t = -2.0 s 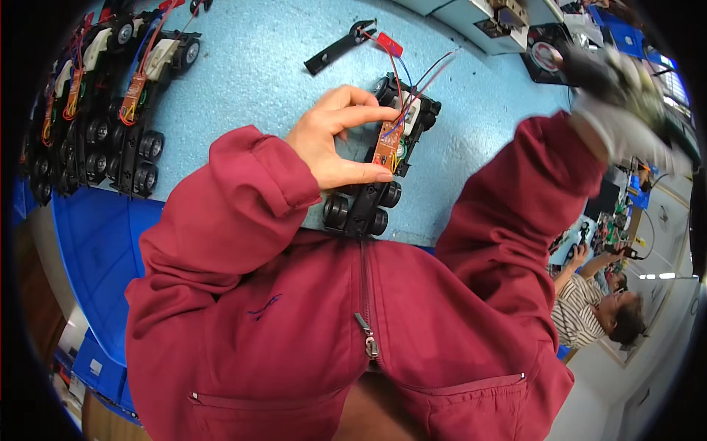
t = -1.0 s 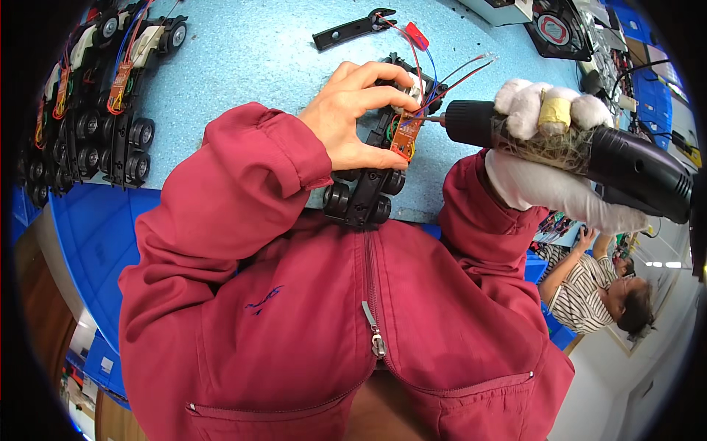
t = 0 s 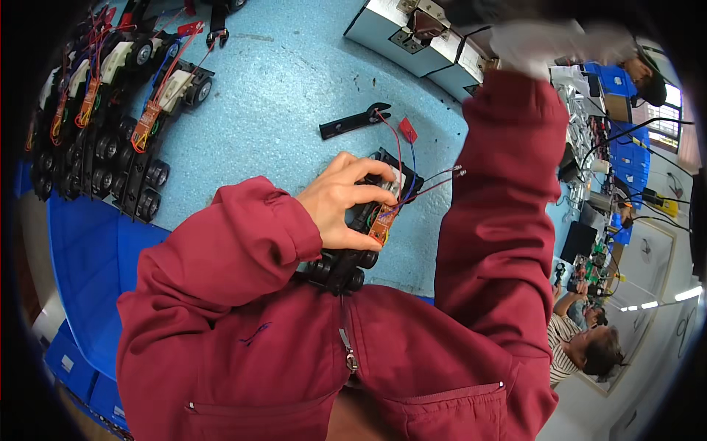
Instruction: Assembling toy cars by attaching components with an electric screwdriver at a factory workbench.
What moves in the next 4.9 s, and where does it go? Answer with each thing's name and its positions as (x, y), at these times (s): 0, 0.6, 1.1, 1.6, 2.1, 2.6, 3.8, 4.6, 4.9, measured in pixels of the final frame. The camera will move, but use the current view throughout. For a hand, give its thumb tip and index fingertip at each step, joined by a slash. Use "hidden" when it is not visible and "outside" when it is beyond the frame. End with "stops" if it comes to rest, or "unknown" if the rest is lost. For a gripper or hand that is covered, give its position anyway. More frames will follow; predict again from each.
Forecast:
black electric screwdriver: (541, 13) (562, 225) (512, 246) (506, 270) (504, 276) (518, 268) (519, 300) (521, 295) (521, 284)
left hand: (371, 243)/(392, 203) (366, 229)/(393, 193) (371, 235)/(397, 199) (369, 232)/(398, 198) (370, 229)/(397, 194) (366, 228)/(374, 209) (394, 214)/(401, 235) (383, 240)/(388, 232) (371, 242)/(386, 207)
right hand: (633, 49)/outside (624, 303)/(602, 237) (576, 308)/(526, 249) (556, 350)/(519, 257) (554, 362)/(517, 283) (565, 341)/(526, 271) (554, 388)/(546, 327) (553, 376)/(544, 312) (566, 364)/(551, 297)

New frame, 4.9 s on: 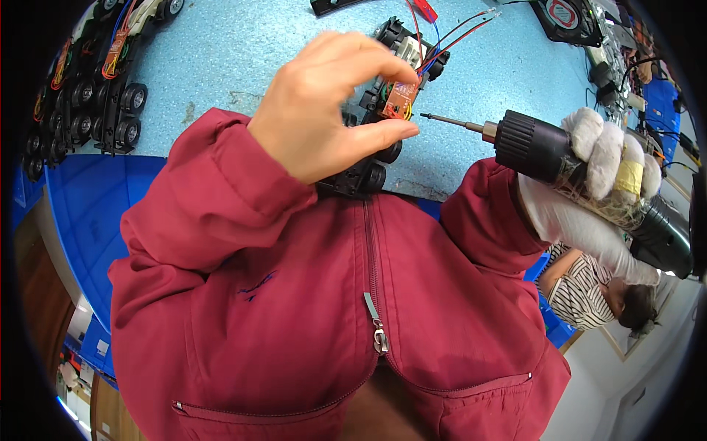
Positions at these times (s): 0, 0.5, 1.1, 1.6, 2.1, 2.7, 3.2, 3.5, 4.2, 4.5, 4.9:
black electric screwdriver: (591, 182) (577, 134) (578, 139) (564, 134) (578, 173) (588, 160) (588, 178) (580, 168) (531, 156) (433, 88) (438, 130)
black toy truck chassis with wired circuit board: (384, 110) (383, 113) (384, 111) (376, 109) (384, 105) outside hidden outside stops
black toy truck chassis with wired circuit board: hidden hidden hidden hidden hidden (544, 166) (515, 152) (489, 150) (371, 71) (348, 99) (340, 116)
black toy truck chassis with wired circuit board: hidden hidden hidden hidden hidden (559, 157) (543, 147) (521, 136) (494, 109) stops
black toy truck chassis with wired circuit board: hidden hidden hidden hidden hidden hidden (555, 170) (542, 160) (535, 150) (530, 142) (530, 142)
black toy truck chassis with wired circuit board: hidden hidden hidden hidden hidden hidden (567, 179) (560, 167) (554, 153) (550, 145) (550, 145)
left hand: (392, 123)/(405, 70) (394, 125)/(416, 67) (388, 117)/(420, 69) (388, 114)/(420, 66) (402, 127)/(417, 41) unknown
right hand: (642, 304)/(633, 201) (650, 248)/(605, 132) (646, 263)/(608, 135) (642, 252)/(588, 131) (569, 152)/(494, 92) (591, 143)/(584, 146) (579, 174)/(573, 176) (570, 154)/(566, 159) (508, 154)/(498, 129) (385, 111)/(411, 109) (399, 145)/(410, 139)

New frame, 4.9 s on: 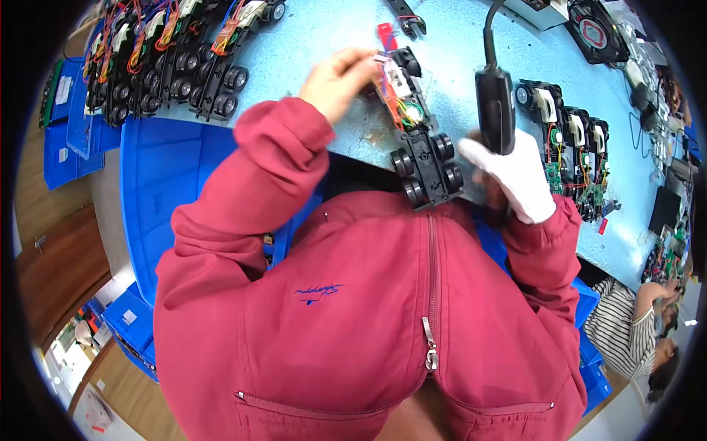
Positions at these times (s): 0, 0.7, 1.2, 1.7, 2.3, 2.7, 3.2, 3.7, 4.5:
black electric screwdriver: (496, 138) (495, 66) (490, 67) (487, 67) (485, 72) (504, 78) (585, 129) (576, 133) (558, 136)
black toy truck chassis with wired circuit board: (414, 127) (446, 111) (439, 100) (436, 101) (439, 103) (439, 106) (447, 101) (447, 101) (436, 106)
left hand: (375, 61)/(388, 56) (456, 47)/(445, 33) (425, 46)/(422, 30) (367, 12)/outside (395, 38)/(403, 31) (379, 57)/(379, 65) (380, 84)/(382, 88) (436, 94)/(445, 101) (425, 115)/(436, 104)
right hand: (463, 148)/(473, 148) (459, 67)/(465, 63) (453, 66)/(458, 55) (450, 64)/(456, 58) (448, 67)/(453, 59) (465, 63)/(472, 64) (582, 127)/(573, 81) (609, 186)/(554, 102) (591, 203)/(541, 108)

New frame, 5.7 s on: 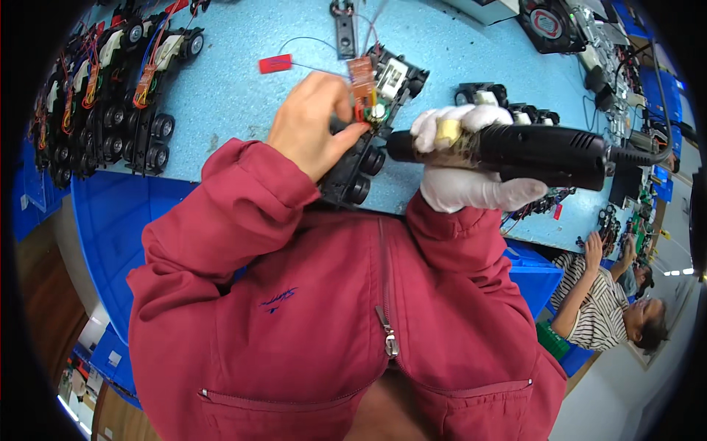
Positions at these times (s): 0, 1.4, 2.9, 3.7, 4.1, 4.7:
black electric screwdriver: (497, 151) outside (546, 84) (547, 94) (504, 105) (504, 84)
black toy truck chassis with wired circuit board: (370, 127) (373, 122) (379, 116) (383, 113) (378, 120) (375, 118)
left hand: (347, 128)/(344, 107) (364, 127)/(353, 85) (372, 123)/(339, 80) (390, 49)/(396, 34) (390, 49)/(397, 37) (367, 71)/(363, 44)

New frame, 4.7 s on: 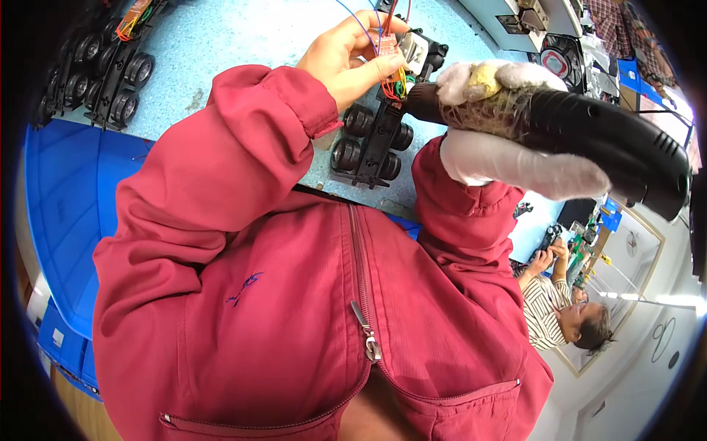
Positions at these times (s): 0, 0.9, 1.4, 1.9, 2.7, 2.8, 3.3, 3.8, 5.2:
black electric screwdriver: (541, 127) (564, 113) outside (619, 130) (565, 114) (559, 108) (606, 2) hidden (572, 109)
left hand: (400, 61)/(402, 34) (388, 69)/(381, 44) (385, 90)/(385, 67) (395, 118)/(404, 69) (394, 118)/(414, 73) (394, 116)/(413, 71) (394, 129)/(410, 82) (396, 121)/(411, 76) (398, 111)/(423, 63)
right hand: (590, 208)/(527, 74) (628, 201)/(551, 96) unknown

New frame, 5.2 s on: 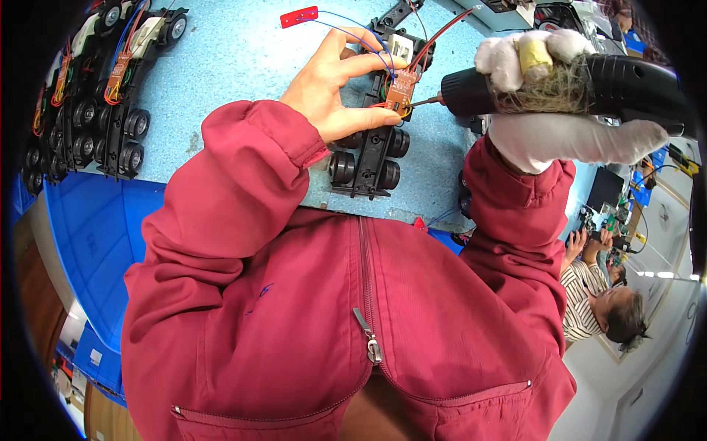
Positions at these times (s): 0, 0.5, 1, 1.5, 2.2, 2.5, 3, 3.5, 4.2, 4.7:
black electric screwdriver: (569, 88) (568, 99) (633, 160) (589, 177) (515, 122) (462, 105) (435, 97) (432, 98) (442, 109) (486, 143)
black toy truck chassis with wired circuit board: (381, 119) (374, 119) (348, 84) hidden hidden hidden hidden hidden hidden hidden
black toy truck chassis with wired circuit board: (471, 165) (471, 165) (471, 165) (471, 165) (475, 157) (419, 164) (377, 144) (372, 146) (380, 146) (379, 144)
left hand: (388, 118)/(403, 64) (383, 120)/(397, 71) (361, 85)/(350, 10) unknown
right hand: (654, 181)/(564, 68) (641, 187)/(519, 68) (657, 221)/(593, 122) (589, 167)/(567, 170) (490, 132)/(493, 134) (436, 125)/(443, 105) (401, 111)/(413, 88) (397, 106)/(407, 85) (409, 109)/(414, 89) (452, 138)/(462, 110)

